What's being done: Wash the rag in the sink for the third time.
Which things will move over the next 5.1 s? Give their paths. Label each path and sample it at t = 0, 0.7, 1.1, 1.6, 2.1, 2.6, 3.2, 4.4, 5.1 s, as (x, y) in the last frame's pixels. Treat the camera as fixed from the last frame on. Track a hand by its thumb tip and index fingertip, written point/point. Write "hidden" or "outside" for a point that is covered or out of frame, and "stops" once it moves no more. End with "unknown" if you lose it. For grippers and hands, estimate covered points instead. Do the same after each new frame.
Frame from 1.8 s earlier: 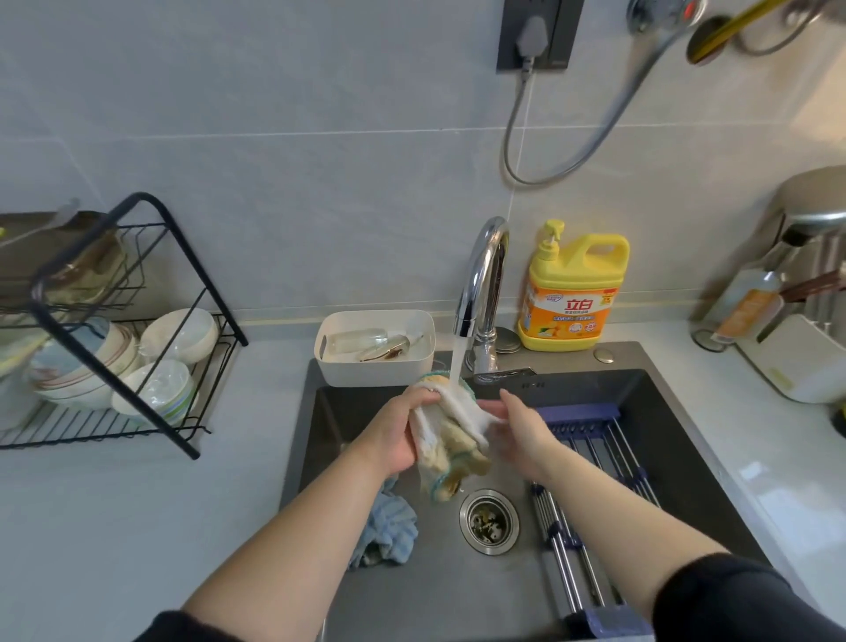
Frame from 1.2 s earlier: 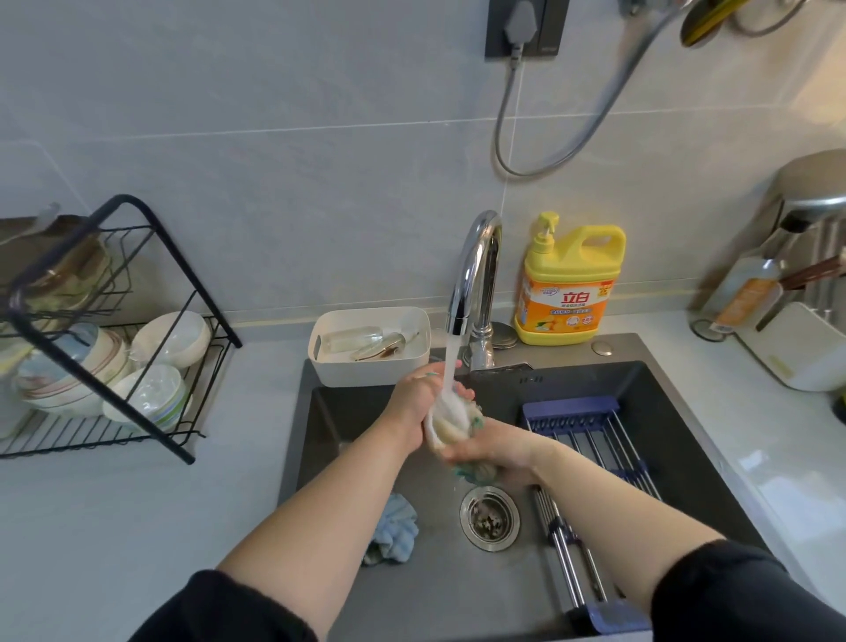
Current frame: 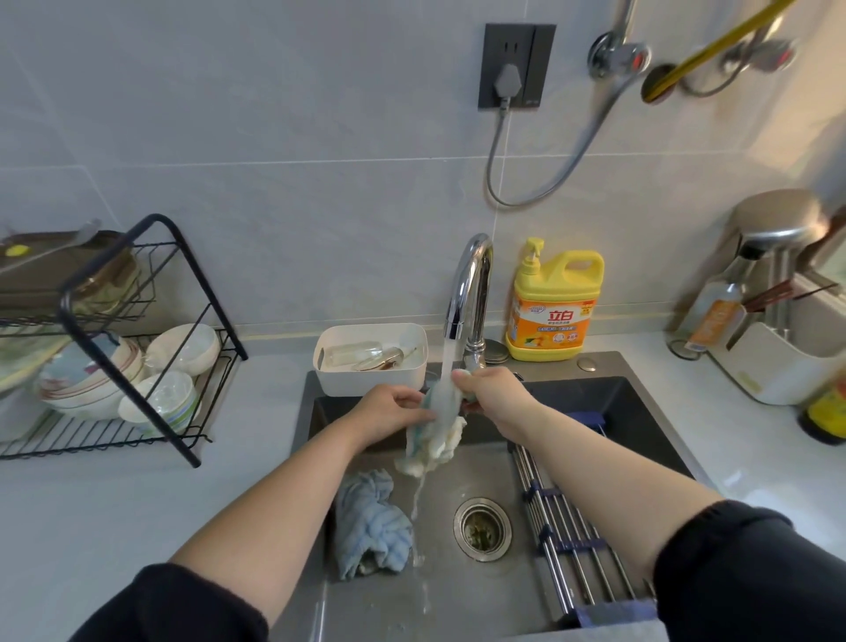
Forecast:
white rag with teal trim: (435, 429) (474, 447) (452, 430) (457, 448) (441, 453) (457, 411) (456, 431) (445, 432) (461, 422)
left hand: (438, 415)/(434, 405) (449, 425)/(442, 425) (406, 438)/(403, 446) (406, 396)/(410, 402) (443, 462)/(440, 404) (456, 402)/(458, 394) (455, 377)/(466, 386) (425, 399)/(414, 398) (414, 404)/(417, 422)
right hand: (449, 373)/(452, 395) (477, 353)/(492, 377) (490, 362)/(482, 382) (501, 390)/(492, 371) (456, 411)/(436, 403) (505, 423)/(494, 429) (472, 397)/(423, 440) (458, 417)/(459, 427) (464, 376)/(481, 390)

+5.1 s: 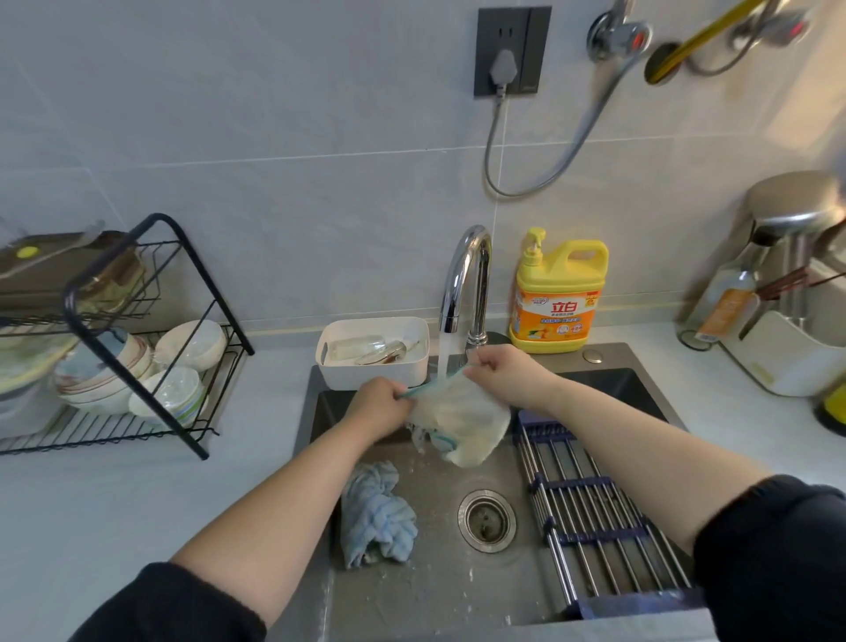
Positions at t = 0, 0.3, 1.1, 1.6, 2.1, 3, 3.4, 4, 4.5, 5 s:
white rag with teal trim: (459, 416) (475, 439) (438, 451) (469, 406) (457, 423) (450, 429) (448, 419) (431, 415) (444, 442) (467, 451)
left hand: (413, 398)/(416, 415) (411, 371)/(426, 371) (427, 446)/(421, 398) (446, 420)/(447, 390) (465, 371)/(472, 368) (435, 396)/(436, 396) (421, 388)/(428, 388) (384, 389)/(394, 379) (445, 405)/(465, 401) (463, 405)/(499, 398)
right hand: (461, 370)/(477, 384) (509, 443)/(516, 439) (443, 399)/(440, 401) (523, 405)/(509, 396) (464, 391)/(421, 417) (472, 431)/(456, 419) (472, 419)/(476, 410) (506, 390)/(490, 408) (545, 325)/(526, 359) (497, 408)/(430, 440)

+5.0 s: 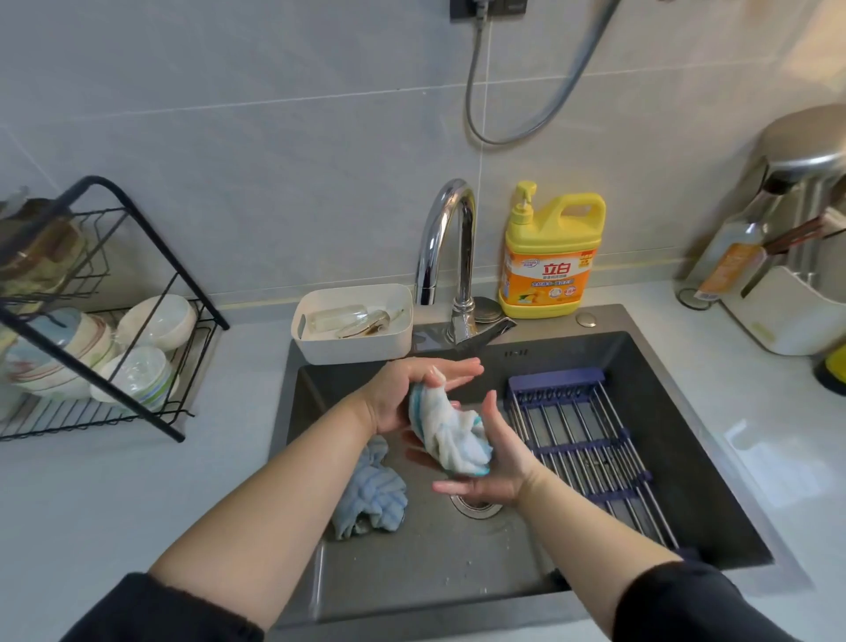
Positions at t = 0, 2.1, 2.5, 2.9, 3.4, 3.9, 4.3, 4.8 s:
white rag with teal trim: (449, 430) (421, 416) (412, 420) (424, 401) (434, 392) (428, 413) (398, 402) (429, 410)
right hand: (481, 384)/(411, 418) (438, 415)/(436, 404) (434, 430)/(434, 417) (437, 370)/(451, 396) (416, 350)/(439, 381) (454, 340)/(438, 324) (468, 378)/(480, 385) (514, 337)/(453, 353)

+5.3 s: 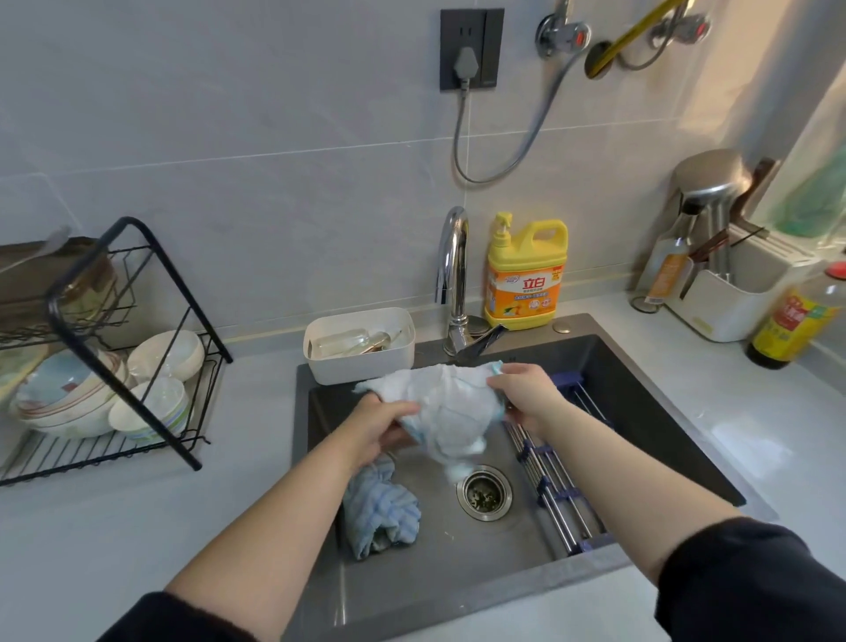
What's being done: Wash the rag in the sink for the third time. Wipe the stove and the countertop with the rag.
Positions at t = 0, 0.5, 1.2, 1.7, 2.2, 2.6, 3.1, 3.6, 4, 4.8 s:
white rag with teal trim: (447, 406) (433, 413) (433, 400) (428, 410) (544, 416) outside hidden hidden hidden hidden
left hand: (420, 411)/(418, 398) (370, 430)/(377, 417) (368, 414)/(371, 379) (370, 402)/(349, 414) (514, 366)/(546, 379) outside unknown
right hand: (492, 384)/(486, 377) (500, 365)/(489, 345) (497, 364)/(478, 352) (491, 386)/(507, 395) (575, 368)/(531, 375) outside unknown

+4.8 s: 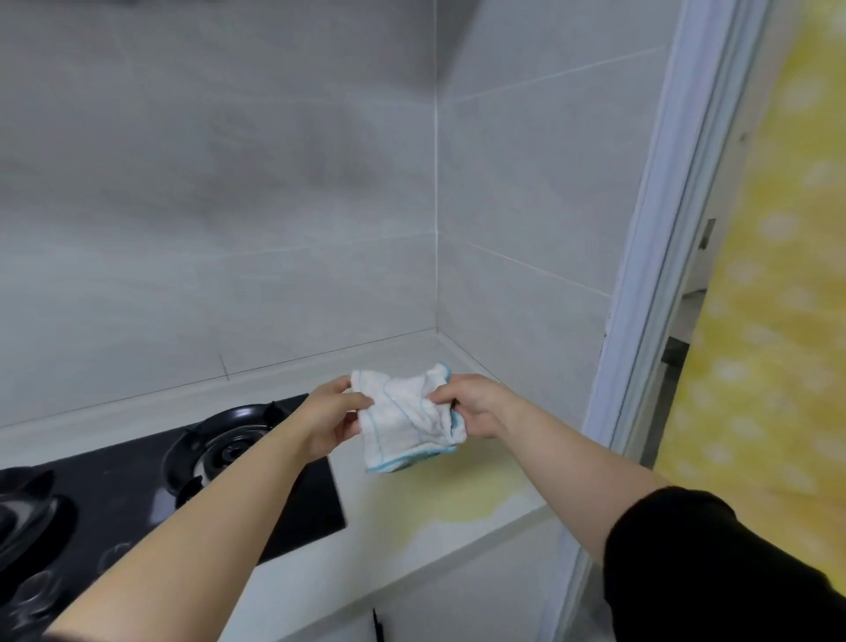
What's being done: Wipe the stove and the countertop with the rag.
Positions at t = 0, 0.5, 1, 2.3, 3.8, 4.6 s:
white rag with teal trim: (406, 417) (418, 344) (399, 416) (357, 486) (303, 494) (329, 528)
left hand: (371, 407)/(381, 388) (359, 358)/(390, 353) (376, 389)/(392, 360) (304, 573)/(291, 542) (261, 583)/(237, 557) (227, 609)/(206, 572)
right hand: (429, 404)/(420, 395) (445, 332)/(439, 326) (412, 408)/(411, 403) (344, 497)/(342, 475) (290, 507)/(283, 486) (310, 559)/(299, 531)

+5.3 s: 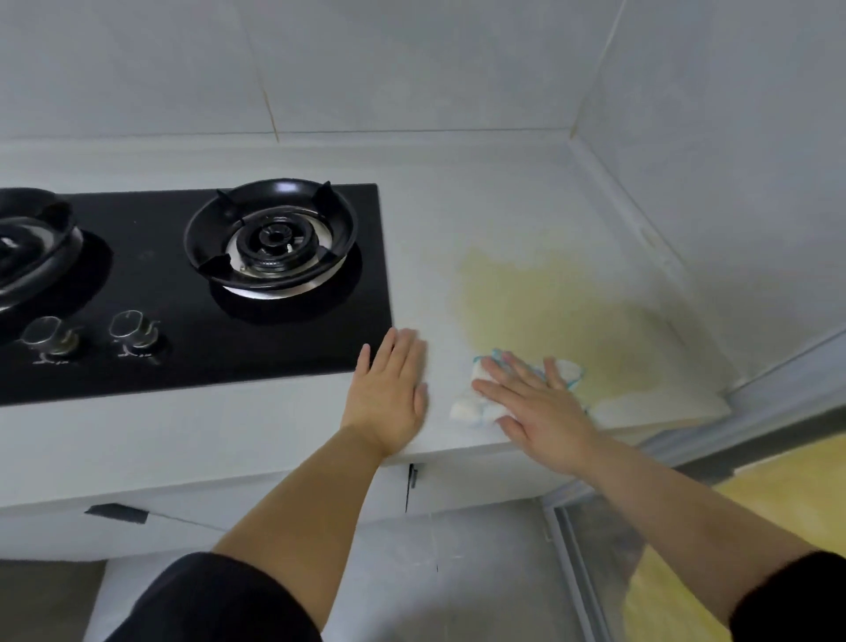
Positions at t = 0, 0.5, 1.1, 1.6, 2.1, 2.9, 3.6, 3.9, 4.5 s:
white rag with teal trim: (509, 388) (524, 231) (499, 289) (497, 280) (416, 225) (449, 294) (535, 277) (554, 223) (539, 211)
left hand: (425, 381)/(420, 336) (435, 278)/(421, 249) (435, 278)/(425, 246) (432, 287)/(419, 256) (390, 311)/(366, 273) (389, 315)/(371, 279) (471, 265)/(456, 251) (496, 254)/(483, 232) (495, 251)/(474, 225)
right hand: (499, 419)/(475, 386) (529, 238)/(522, 222) (502, 300)/(469, 290) (505, 286)/(469, 271) (414, 233)/(390, 219) (424, 311)/(404, 301) (534, 304)/(503, 292) (536, 238)/(527, 216) (531, 225)/(528, 192)

